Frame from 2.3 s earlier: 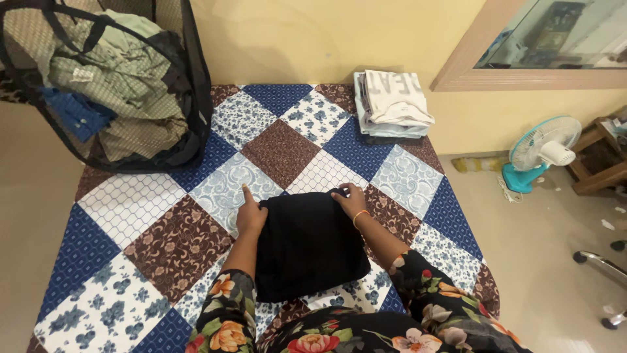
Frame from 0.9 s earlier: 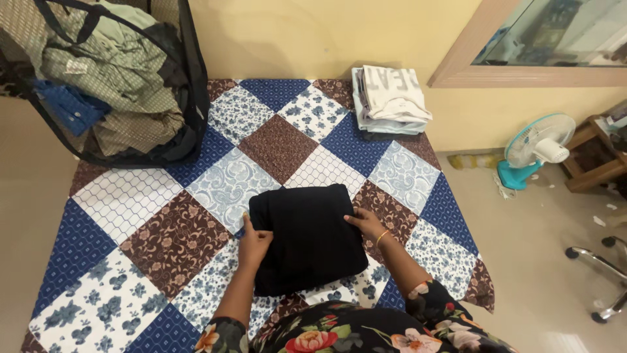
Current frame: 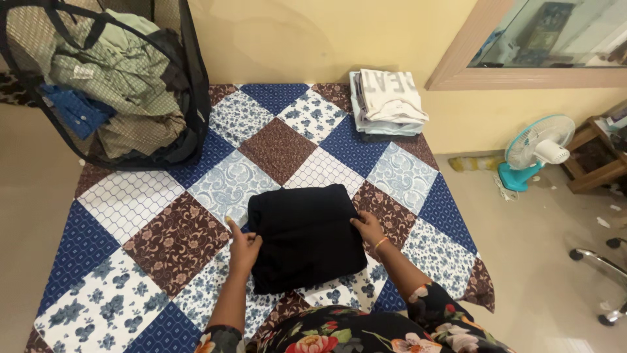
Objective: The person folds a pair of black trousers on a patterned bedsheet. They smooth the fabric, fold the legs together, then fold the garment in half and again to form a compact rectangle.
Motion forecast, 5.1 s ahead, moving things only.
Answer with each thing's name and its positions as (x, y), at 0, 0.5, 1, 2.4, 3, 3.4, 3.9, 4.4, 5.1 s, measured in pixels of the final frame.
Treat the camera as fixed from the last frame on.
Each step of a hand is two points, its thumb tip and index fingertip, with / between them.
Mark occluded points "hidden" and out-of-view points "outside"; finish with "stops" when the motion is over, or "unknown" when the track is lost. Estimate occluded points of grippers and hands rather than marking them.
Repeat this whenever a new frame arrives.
left hand: (260, 237)/(224, 219) (272, 269)/(237, 236) (267, 279)/(234, 240) (263, 193)/(227, 175) (263, 203)/(241, 169) (264, 206)/(236, 172) (260, 207)/(226, 180) (254, 206)/(218, 186) (261, 240)/(238, 214)
right hand: (351, 219)/(350, 216) (355, 246)/(360, 242) (356, 253)/(359, 240) (333, 182)/(334, 189) (328, 185)/(328, 189) (330, 188)/(329, 190) (330, 192)/(331, 197) (330, 198)/(333, 202) (339, 242)/(345, 238)

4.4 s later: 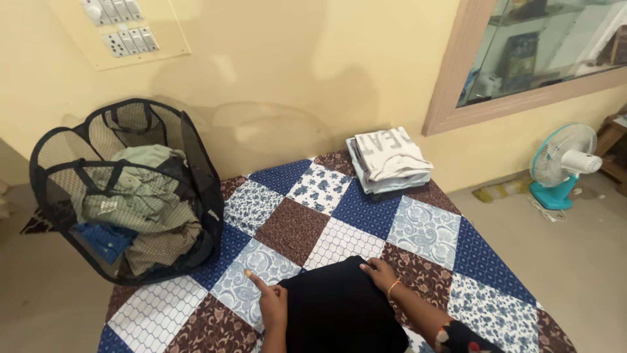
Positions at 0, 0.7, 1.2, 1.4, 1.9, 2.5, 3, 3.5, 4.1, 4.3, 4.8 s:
left hand: (283, 288)/(245, 276) (297, 323)/(270, 299) (296, 328)/(267, 305) (293, 329)/(266, 306) (286, 340)/(263, 318) outside/(260, 338) outside/(261, 346) (299, 336)/(252, 332) (298, 326)/(257, 325) (296, 325)/(255, 325) (332, 309)/(317, 283)
right hand: (358, 263)/(362, 266) (378, 312)/(385, 304) (384, 335)/(384, 312) (388, 339)/(384, 325) (400, 346)/(409, 340) (407, 339)/(411, 332) (395, 324)/(400, 320) (377, 293)/(383, 271) (358, 298)/(373, 269) (360, 288)/(374, 266) (334, 319)/(323, 292)

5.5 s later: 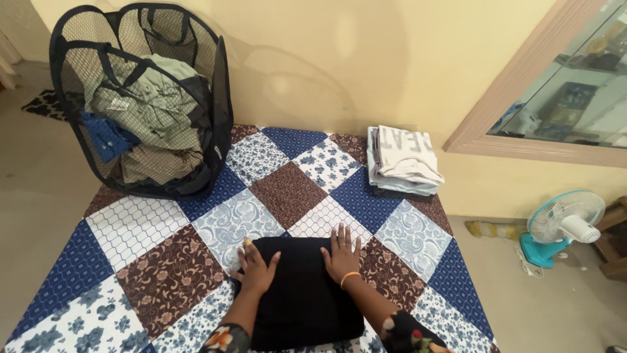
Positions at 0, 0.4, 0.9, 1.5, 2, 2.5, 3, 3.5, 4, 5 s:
black trousers: (301, 290) (296, 290) (297, 289) (296, 286) (302, 277) (313, 285) (311, 283) (321, 280) (333, 288) (277, 294)
left hand: (281, 256)/(252, 239) (291, 320)/(278, 289) (255, 313)/(209, 305) (261, 316)/(208, 315) (251, 274)/(203, 262) (276, 275)/(228, 274) (296, 306)/(246, 295) (295, 294)/(247, 270) (309, 299)/(274, 272) (222, 290)/(188, 264)
right hand: (320, 250)/(331, 230) (310, 322)/(303, 295) (331, 254)/(348, 242) (325, 252)/(325, 253) (351, 282)/(346, 279) (373, 287)/(364, 291) (342, 276)/(345, 282) (360, 288)/(351, 289) (367, 298)/(365, 285) (343, 293)/(358, 280)

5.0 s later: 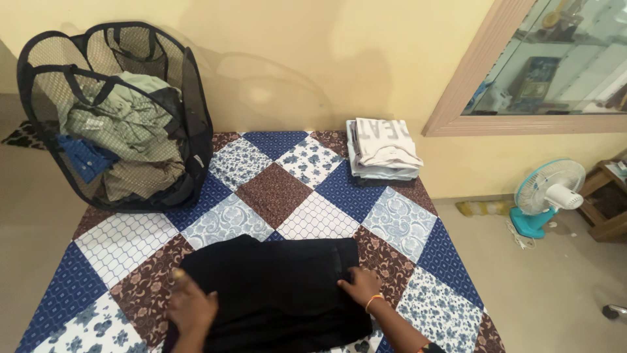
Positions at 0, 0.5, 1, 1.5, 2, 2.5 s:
black trousers: (272, 293) (270, 295) (270, 296) (273, 294) (276, 293) (328, 284)
left hand: (217, 295)/(180, 274) (301, 298)/(275, 271) (262, 286)/(227, 262) (193, 304)/(142, 301) (200, 299)/(150, 295) (253, 300)/(207, 292)
right hand: (338, 284)/(352, 270) (323, 282)/(331, 265) (339, 275)/(347, 259) (345, 280)/(354, 269) (347, 277)/(346, 271) (395, 264)/(395, 261)

